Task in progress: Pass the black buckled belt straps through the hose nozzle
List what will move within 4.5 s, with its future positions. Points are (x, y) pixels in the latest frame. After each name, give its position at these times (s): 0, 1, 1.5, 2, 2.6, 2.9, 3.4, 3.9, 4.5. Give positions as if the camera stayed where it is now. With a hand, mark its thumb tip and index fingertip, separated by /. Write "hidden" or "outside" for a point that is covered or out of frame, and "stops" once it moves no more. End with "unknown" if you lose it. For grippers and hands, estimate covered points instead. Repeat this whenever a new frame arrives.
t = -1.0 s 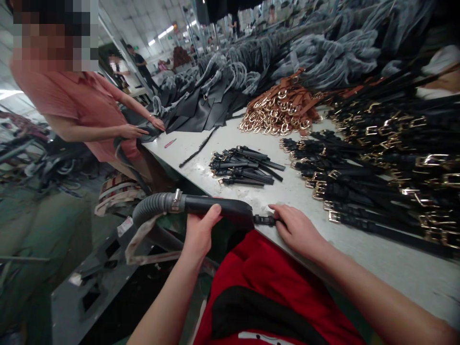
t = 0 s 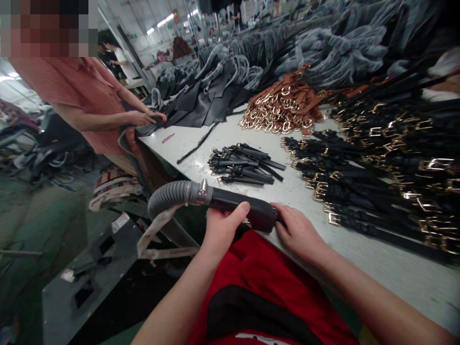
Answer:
black nozzle on gray ribbed hose: (230, 202) (185, 223) (182, 226) (193, 219) (177, 227) (172, 227) (190, 215) (185, 216) (184, 219)
black strap with gold buckle: (277, 220) (273, 221) (384, 173) (378, 188) hidden hidden hidden hidden hidden
black strap with gold buckle: (243, 179) (243, 179) (243, 179) (243, 179) (235, 184) (264, 204) (271, 205) stops
left hand: (243, 205)/(239, 201) (193, 217)/(192, 213) (190, 221)/(190, 215) (201, 214)/(199, 210) (179, 220)/(178, 216) (176, 222)/(176, 218) (198, 211)/(193, 207) (190, 211)/(187, 208) (188, 213)/(185, 210)
right hand: (279, 221)/(270, 206) (276, 223)/(279, 222) (374, 169)/(367, 170) (378, 185)/(373, 184) (242, 187)/(240, 184) (267, 198)/(270, 201) (266, 209)/(260, 204) (257, 205)/(252, 201) (256, 207)/(249, 205)

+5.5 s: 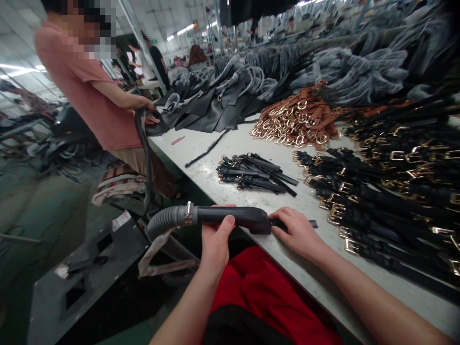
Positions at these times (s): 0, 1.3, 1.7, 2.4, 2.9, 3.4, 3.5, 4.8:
black nozzle on gray ribbed hose: (219, 216) (254, 209) (221, 220) (211, 231) (253, 227) (252, 221) (236, 219) (203, 243)
black strap with gold buckle: (284, 223) (296, 224) (292, 227) (297, 246) (302, 242) (300, 243) (299, 245) (307, 260)
left hand: (231, 215)/(222, 210) (270, 214)/(259, 205) (234, 219)/(225, 211) (222, 227)/(217, 218) (264, 233)/(252, 221) (269, 224)/(259, 216) (259, 219)/(250, 213) (215, 242)/(207, 230)
right hand: (274, 228)/(269, 221) (291, 228)/(282, 210) (288, 226)/(280, 221) (297, 246)/(290, 240) (301, 244)/(292, 235) (301, 243)/(293, 232) (301, 243)/(293, 233) (295, 260)/(293, 256)

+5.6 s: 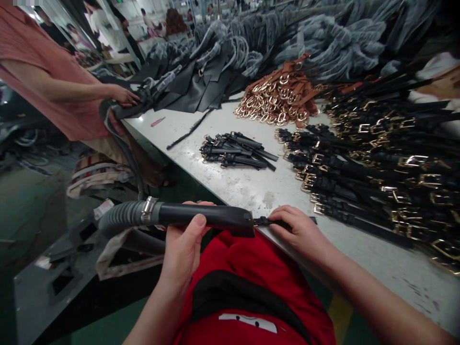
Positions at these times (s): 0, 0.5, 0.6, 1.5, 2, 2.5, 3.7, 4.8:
black nozzle on gray ribbed hose: (190, 216) (199, 219) (218, 214) (165, 214) (163, 207) (162, 215) (182, 199) (207, 193)
black strap with gold buckle: (282, 222) (280, 222) (282, 221) (341, 152) hidden hidden hidden hidden
black strap with gold buckle: hidden hidden hidden hidden (236, 161) (267, 199) (268, 207) (273, 204)
black strap with gold buckle: hidden hidden hidden hidden hidden (254, 183) (245, 165) (245, 165)
left hand: (202, 214)/(196, 205) (216, 217)/(207, 210) (228, 216)/(219, 208) (172, 208)/(171, 206) (168, 198)/(167, 199) (170, 210)/(167, 205) (194, 196)/(189, 192) (219, 192)/(212, 187)
right hand: (274, 224)/(268, 222) (278, 225)/(268, 218) (277, 224)/(269, 210) (338, 147)/(336, 149) (245, 163)/(240, 160) (268, 204)/(265, 196) (262, 204)/(260, 205) (269, 198)/(263, 194)

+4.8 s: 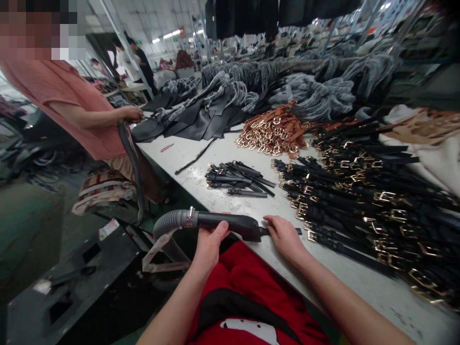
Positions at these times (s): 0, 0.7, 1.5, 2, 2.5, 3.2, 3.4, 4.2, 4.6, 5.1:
black nozzle on gray ribbed hose: (218, 222) (221, 228) (234, 218) (223, 218) (198, 232) (225, 224) (234, 224) (238, 219) (232, 217) (238, 222)
black strap with gold buckle: (273, 231) (276, 231) (278, 230) (278, 230) (276, 237) (278, 245) stops
left hand: (228, 222)/(221, 216) (225, 228)/(218, 222) (243, 217)/(237, 212) (231, 217)/(226, 214) (205, 229)/(199, 223) (235, 225)/(230, 218) (244, 227)/(239, 219) (254, 228)/(249, 219) (240, 219)/(235, 212) (247, 226)/(242, 219)
right hand: (270, 225)/(264, 221) (271, 226)/(265, 221) (277, 227)/(267, 221) (270, 232)/(265, 226) (267, 241)/(267, 237) (278, 244)/(274, 240) (279, 244)/(275, 237) stops

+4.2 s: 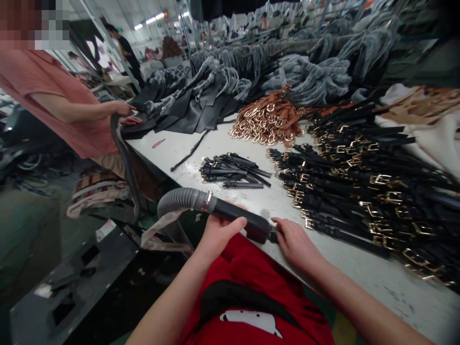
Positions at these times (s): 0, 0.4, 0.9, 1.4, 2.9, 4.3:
black nozzle on gray ribbed hose: (232, 214) (225, 212) (232, 216) (219, 220) (251, 224) (244, 234)
black strap with gold buckle: (276, 236) (275, 237) (276, 238) (274, 239) (292, 245) (289, 251)
left hand: (248, 222)/(243, 213) (234, 214)/(229, 207) (241, 220)/(237, 213) (227, 220)/(223, 213) (258, 228)/(253, 219) (252, 239)/(245, 227)
right hand: (278, 234)/(271, 224) (277, 234)/(270, 224) (278, 234)/(272, 227) (272, 243)/(268, 238) (286, 247)/(283, 243) (285, 253)/(279, 248)

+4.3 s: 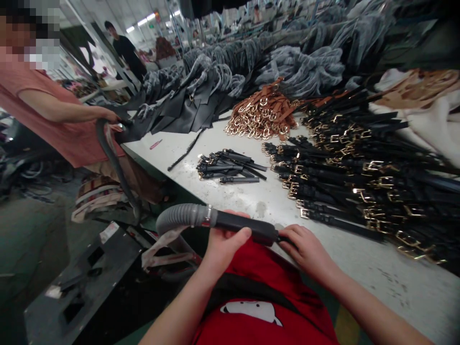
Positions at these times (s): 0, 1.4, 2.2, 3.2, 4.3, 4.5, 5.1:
black nozzle on gray ribbed hose: (236, 224) (176, 227) (176, 221) (210, 205) (201, 208) (197, 212) (222, 200)
black strap with gold buckle: (284, 240) (327, 169) hidden hidden hidden hidden hidden
black strap with gold buckle: (239, 180) (239, 180) (260, 216) (263, 214) (262, 216) (262, 217) (266, 212)
left hand: (244, 228)/(236, 218) (183, 223)/(180, 218) (185, 216)/(181, 213) (221, 203)/(218, 199) (209, 207)/(206, 203) (203, 209)/(200, 205) (231, 202)/(229, 197)
right hand: (279, 242)/(274, 238) (324, 166)/(321, 164) (254, 220)/(251, 215) (261, 216)/(258, 208) (259, 219)/(256, 215) (259, 218)/(257, 214) (262, 216)/(256, 206)

